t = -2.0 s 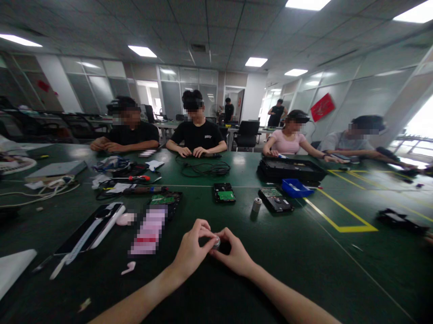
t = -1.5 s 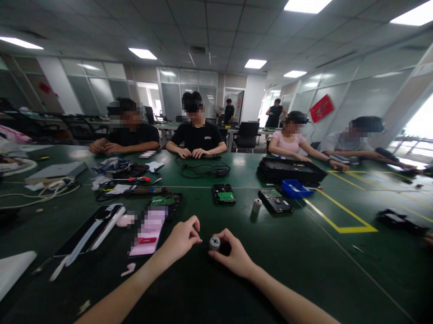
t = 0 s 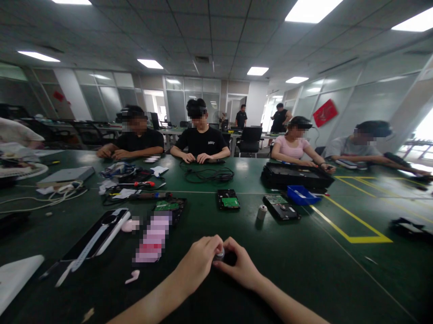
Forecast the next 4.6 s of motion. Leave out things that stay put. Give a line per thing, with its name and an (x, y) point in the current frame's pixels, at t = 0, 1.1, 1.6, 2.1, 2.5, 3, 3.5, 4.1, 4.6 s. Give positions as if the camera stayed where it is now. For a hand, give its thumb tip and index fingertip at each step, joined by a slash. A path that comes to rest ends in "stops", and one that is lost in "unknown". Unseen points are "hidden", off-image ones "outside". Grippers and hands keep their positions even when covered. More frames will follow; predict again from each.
left hand: (212, 248)/(221, 254) (212, 250)/(221, 257) (222, 253)/(222, 236) (220, 263)/(221, 245) stops
right hand: (217, 264)/(219, 254) (216, 265)/(220, 256) (218, 265)/(219, 251) (219, 253)/(215, 247) (236, 236)/(231, 238) (256, 259)/(253, 257) (217, 251)/(210, 252) (219, 251)/(213, 252) (216, 249)/(218, 252)

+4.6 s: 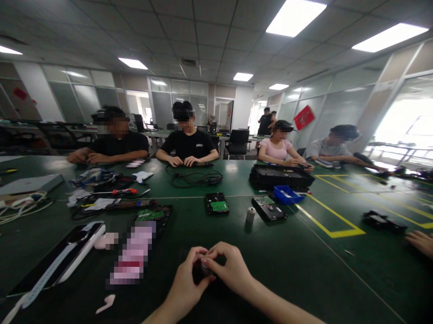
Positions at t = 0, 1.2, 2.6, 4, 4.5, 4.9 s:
right hand: (204, 259)/(206, 262) (211, 262)/(208, 262) (206, 262)/(214, 266) (210, 263)/(215, 274) (216, 241)/(225, 204) (209, 254)/(213, 216)

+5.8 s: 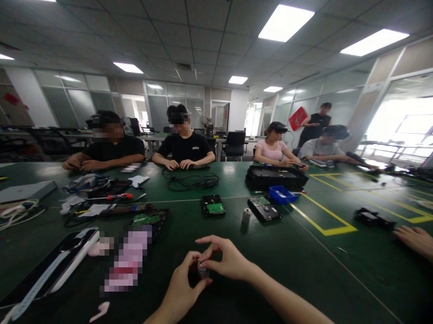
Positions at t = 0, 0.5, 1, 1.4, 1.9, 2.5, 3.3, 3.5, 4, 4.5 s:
left hand: (208, 277)/(206, 262) (207, 277)/(206, 262) (209, 278)/(206, 264) (209, 278)/(206, 263) (210, 281)/(207, 266) (211, 284)/(207, 265) (212, 286)/(209, 265) (212, 287)/(209, 264) (213, 286)/(209, 265) (201, 280)/(203, 252)
right hand: (201, 268)/(196, 241) (197, 269)/(198, 248) (240, 217)/(237, 216) (217, 240)/(213, 224) (200, 270)/(196, 268) (235, 266)/(236, 268) (210, 266)/(208, 269) (210, 263)/(212, 268) (206, 267)/(211, 269) (207, 276)/(214, 260)

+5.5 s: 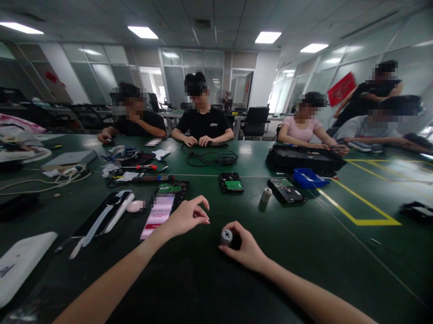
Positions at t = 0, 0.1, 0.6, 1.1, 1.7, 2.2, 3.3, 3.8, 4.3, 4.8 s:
left hand: (210, 221)/(209, 211) (203, 224)/(205, 219) (198, 231)/(204, 225) (224, 232)/(227, 231) (226, 235)/(228, 233) (228, 234)/(224, 231) (192, 236)/(204, 223) (214, 228)/(215, 220) (226, 237)/(229, 229) (232, 246)/(227, 220)
right hand: (222, 249)/(224, 234) (222, 249)/(224, 234) (223, 249)/(224, 234) (219, 251)/(221, 235) (220, 251)/(223, 236) (220, 251)/(221, 235) (220, 251)/(220, 232) (220, 251)/(220, 233) (220, 251)/(222, 236) (229, 251)/(223, 225)

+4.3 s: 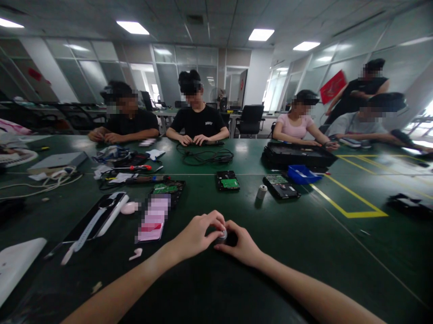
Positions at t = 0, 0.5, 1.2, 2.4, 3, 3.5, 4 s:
left hand: (223, 235)/(226, 227) (229, 244)/(223, 218) (221, 245)/(223, 226) (195, 234)/(196, 226) (210, 225)/(210, 216) (219, 230)/(220, 220) (220, 242)/(217, 220)
right hand: (217, 249)/(219, 234) (226, 248)/(219, 223) (224, 240)/(222, 233) (223, 243)/(218, 227) (221, 243)/(217, 228) (221, 241)/(217, 228) (224, 233)/(216, 224)

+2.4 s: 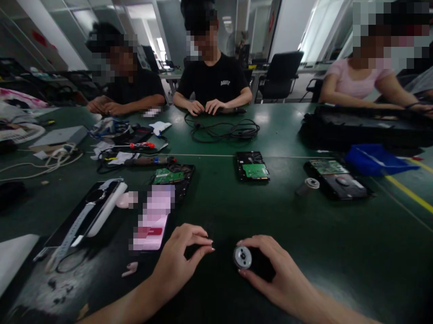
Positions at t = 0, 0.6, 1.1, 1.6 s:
left hand: (207, 245)/(208, 236) (230, 250)/(230, 242) (243, 258)/(247, 251) (243, 267)/(239, 235)

